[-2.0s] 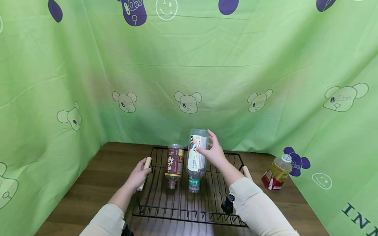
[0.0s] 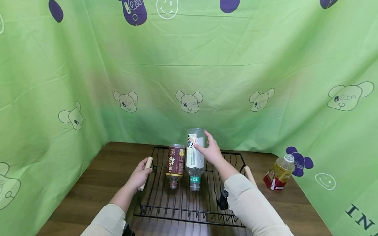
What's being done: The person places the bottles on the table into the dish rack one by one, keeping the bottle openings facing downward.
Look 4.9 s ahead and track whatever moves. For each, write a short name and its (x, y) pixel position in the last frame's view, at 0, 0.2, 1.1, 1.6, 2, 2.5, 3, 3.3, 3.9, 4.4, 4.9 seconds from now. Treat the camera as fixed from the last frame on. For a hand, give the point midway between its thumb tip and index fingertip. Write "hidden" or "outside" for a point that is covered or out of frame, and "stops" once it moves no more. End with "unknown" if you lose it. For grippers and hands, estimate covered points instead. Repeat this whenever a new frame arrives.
right hand: (210, 137) (213, 137) (247, 138) (270, 144) (285, 151) (299, 159) (300, 164) (298, 165) (296, 165) (296, 164) (296, 158)

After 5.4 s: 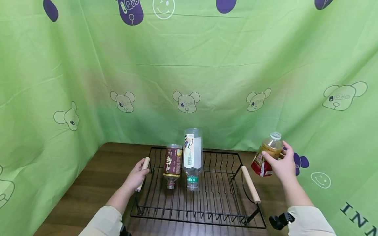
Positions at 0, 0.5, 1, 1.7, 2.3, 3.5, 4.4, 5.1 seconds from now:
bottle with red and gold label: (267, 156) (256, 150) (242, 150) (226, 157) (216, 163) (202, 175) (200, 178) (197, 177)
left hand: (156, 164) (156, 164) (156, 164) (156, 164) (158, 161) (196, 161) (201, 171) (197, 171)
right hand: (285, 147) (274, 140) (258, 139) (237, 146) (224, 153) (205, 167) (203, 171) (205, 167)

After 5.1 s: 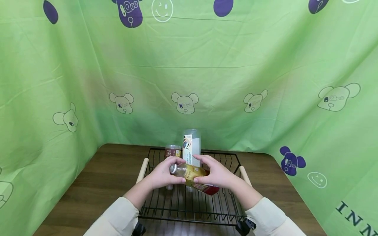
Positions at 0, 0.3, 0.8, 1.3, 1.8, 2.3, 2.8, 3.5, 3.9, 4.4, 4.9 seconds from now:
bottle with red and gold label: (196, 177) (190, 168) (185, 157) (186, 153) (191, 153) (195, 152) (199, 152) (216, 153) (214, 158) (212, 163) (210, 166)
left hand: (195, 171) (188, 164) (182, 157) (182, 155) (187, 162) (192, 163) (193, 162) (163, 156) (156, 162) stops
right hand: (203, 167) (211, 159) (216, 156) (215, 154) (216, 150) (219, 147) (221, 146) (235, 143) (230, 146) (227, 150) (224, 153)

